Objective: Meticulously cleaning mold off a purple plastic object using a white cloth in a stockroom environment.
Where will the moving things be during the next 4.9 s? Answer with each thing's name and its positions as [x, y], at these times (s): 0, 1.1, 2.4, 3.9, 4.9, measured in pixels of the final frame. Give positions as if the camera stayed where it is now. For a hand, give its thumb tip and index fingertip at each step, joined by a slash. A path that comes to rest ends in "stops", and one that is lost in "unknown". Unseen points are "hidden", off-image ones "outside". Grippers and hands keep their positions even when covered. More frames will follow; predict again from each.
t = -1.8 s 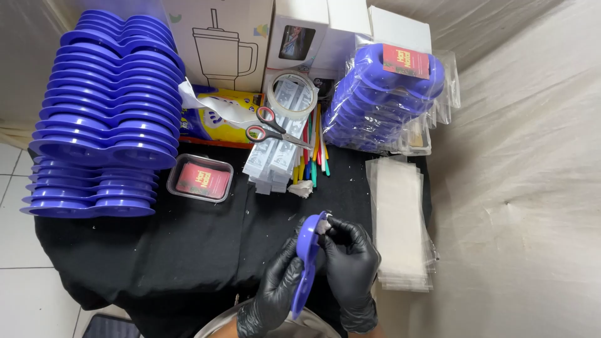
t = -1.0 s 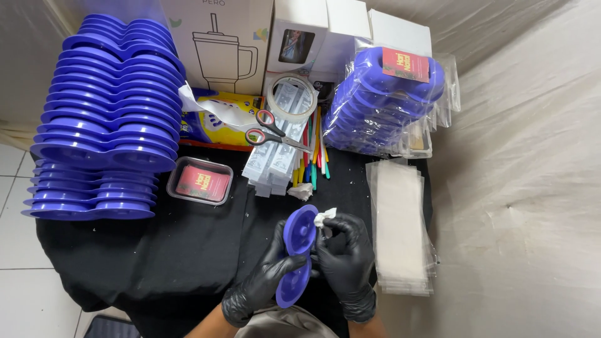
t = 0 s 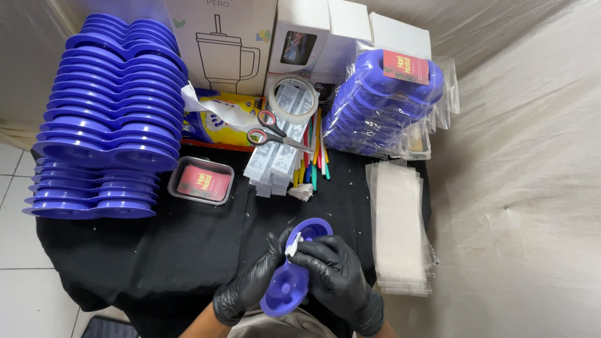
purple plastic double donut mold: [295, 267] [291, 258] [299, 252] [313, 265] [262, 222]
small white wiping cloth: [293, 245] [310, 270] [316, 283] [338, 256] [313, 245]
left hand: [282, 273]/[308, 252] [298, 247]/[306, 237] [317, 270]/[282, 228] [311, 282]/[300, 236] [279, 232]/[257, 205]
right hand: [299, 264]/[294, 255] [308, 271]/[307, 268] [305, 268]/[312, 268] [333, 243]/[334, 243] [310, 247]/[316, 233]

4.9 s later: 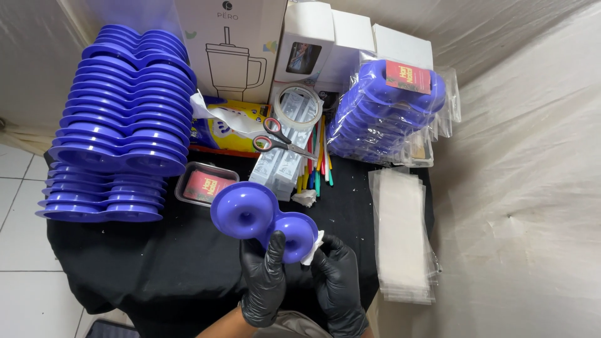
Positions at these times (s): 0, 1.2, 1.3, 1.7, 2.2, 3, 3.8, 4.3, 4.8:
purple plastic double donut mold: [265, 223] [304, 262] [309, 264] [297, 251] [292, 223] [284, 234] [288, 239] [294, 248] [291, 255]
small white wiping cloth: [315, 248] [333, 241] [339, 241] [332, 237] [343, 239] [339, 237] [308, 253] [321, 248] [320, 246]
left hand: [281, 234]/[260, 208] [320, 279]/[318, 256] [319, 282]/[314, 273] [288, 278]/[292, 232] [256, 260]/[248, 207] [266, 230]/[249, 207] [291, 246]/[280, 224] [293, 264]/[281, 224] [298, 261]/[278, 216]
right hand: [312, 250]/[317, 237] [331, 241]/[329, 237] [337, 240]/[335, 235] [330, 234]/[328, 236] [345, 235]/[332, 243] [341, 233]/[334, 228] [306, 249]/[302, 251] [323, 243]/[316, 246] [321, 243]/[322, 244]

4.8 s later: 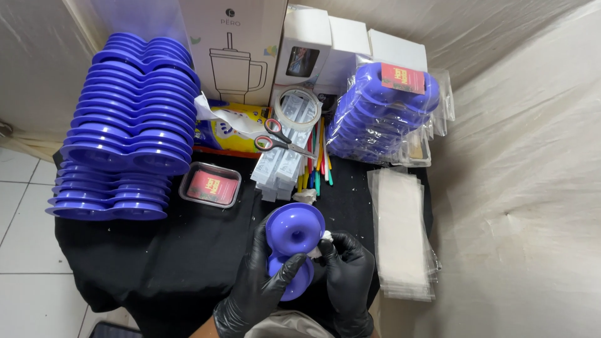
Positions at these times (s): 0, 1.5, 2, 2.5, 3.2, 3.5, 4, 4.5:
purple plastic double donut mold: [293, 250] [290, 236] [269, 231] [269, 231] [290, 244] [292, 249] [292, 260] [288, 267]
small white wiping cloth: [321, 243] [335, 249] [312, 256] [309, 243] [308, 247] [318, 245] stops
left hand: [300, 256]/[280, 213] [273, 262]/[254, 214] [253, 237]/[243, 214] [261, 234]/[247, 211] [290, 247]/[280, 228] [289, 249]/[284, 231] [299, 261]/[299, 231] [292, 268]/[303, 242]
right hand: [322, 240]/[323, 241] [335, 246]/[326, 246] [312, 251]/[306, 252] [309, 237]/[303, 240] [310, 236]/[302, 240] [321, 236]/[313, 240] [326, 232]/[320, 237] [319, 235]/[317, 242]

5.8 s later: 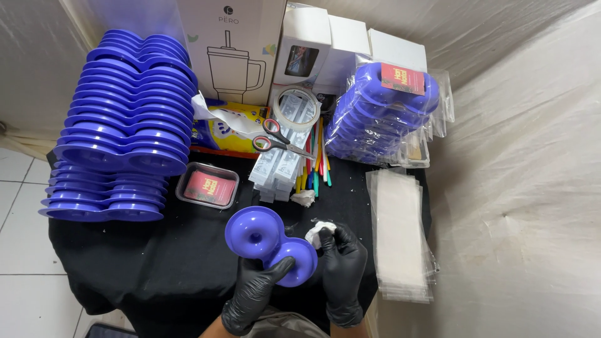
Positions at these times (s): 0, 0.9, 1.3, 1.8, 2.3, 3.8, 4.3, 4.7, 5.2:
purple plastic double donut mold: [271, 246] [277, 241] [286, 253] [293, 246] [271, 233] [270, 247] [289, 260] [286, 262] [282, 261]
small white wiping cloth: [319, 233] [308, 252] [310, 242] [332, 235] [308, 257] [309, 244] [310, 231] [294, 231] [300, 251]
left hand: [294, 260]/[278, 235] [283, 249]/[270, 218] [297, 262]/[281, 231] [286, 265]/[278, 227] [265, 251]/[255, 222] [234, 236]/[285, 229] [277, 252]/[297, 221] [267, 249]/[300, 222] [260, 238]/[297, 235]
right hand: [324, 228]/[316, 232] [305, 252]/[307, 247] [308, 239]/[306, 242] [331, 230]/[325, 230] [311, 249]/[306, 246] [312, 239]/[314, 233] [310, 226]/[309, 219] [297, 248]/[287, 241] [306, 258]/[299, 266]

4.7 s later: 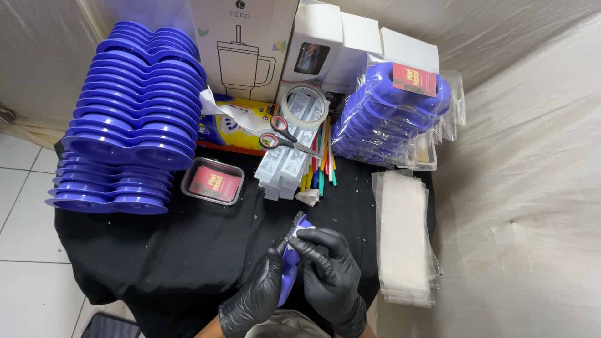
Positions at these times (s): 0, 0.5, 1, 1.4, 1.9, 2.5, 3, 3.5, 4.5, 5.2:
purple plastic double donut mold: [291, 261] [286, 260] [289, 260] [291, 257] [295, 256] [294, 255] [300, 250] [302, 267] [297, 257] [291, 256]
small white wiping cloth: [300, 230] [306, 250] [302, 239] [322, 232] [305, 236] [317, 251] [294, 255] [320, 231] [326, 232] [331, 231]
left hand: [273, 248]/[306, 221] [265, 236]/[302, 234] [265, 232]/[308, 234] [264, 228]/[309, 227] [266, 236]/[308, 235] [267, 226]/[314, 230] [269, 257]/[312, 215] [282, 272]/[321, 229] [272, 231]/[317, 239] [265, 235]/[305, 244]
right hand: [303, 247]/[294, 240] [312, 257]/[304, 265] [307, 249]/[298, 248] [328, 239]/[329, 230] [309, 240]/[316, 236] [325, 256]/[326, 251] [305, 253]/[294, 254] [325, 224]/[322, 225] [339, 236]/[329, 223] [332, 225]/[336, 223]

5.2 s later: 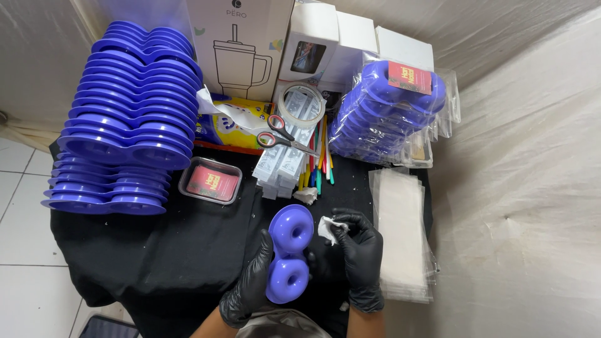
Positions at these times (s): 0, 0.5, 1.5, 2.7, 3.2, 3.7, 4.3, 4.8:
purple plastic double donut mold: [289, 254] [288, 253] [288, 259] [291, 253] [299, 255] [301, 259] [302, 253] [305, 248]
small white wiping cloth: [330, 229] [331, 222] [291, 223] [297, 239] [317, 233] [329, 253] [348, 219] [319, 248]
left hand: [264, 234]/[303, 243] [262, 231]/[304, 245] [272, 239]/[298, 231] [268, 221]/[306, 224] [279, 229]/[307, 227] [291, 234]/[320, 241] [277, 226]/[314, 239] [285, 245]/[310, 227]
right hand: [330, 224]/[334, 221] [334, 217]/[327, 209] [298, 243]/[291, 227] [303, 251]/[297, 245] [323, 242]/[323, 239] [320, 243]/[321, 228] [355, 219]/[355, 216] [310, 253]/[315, 254]

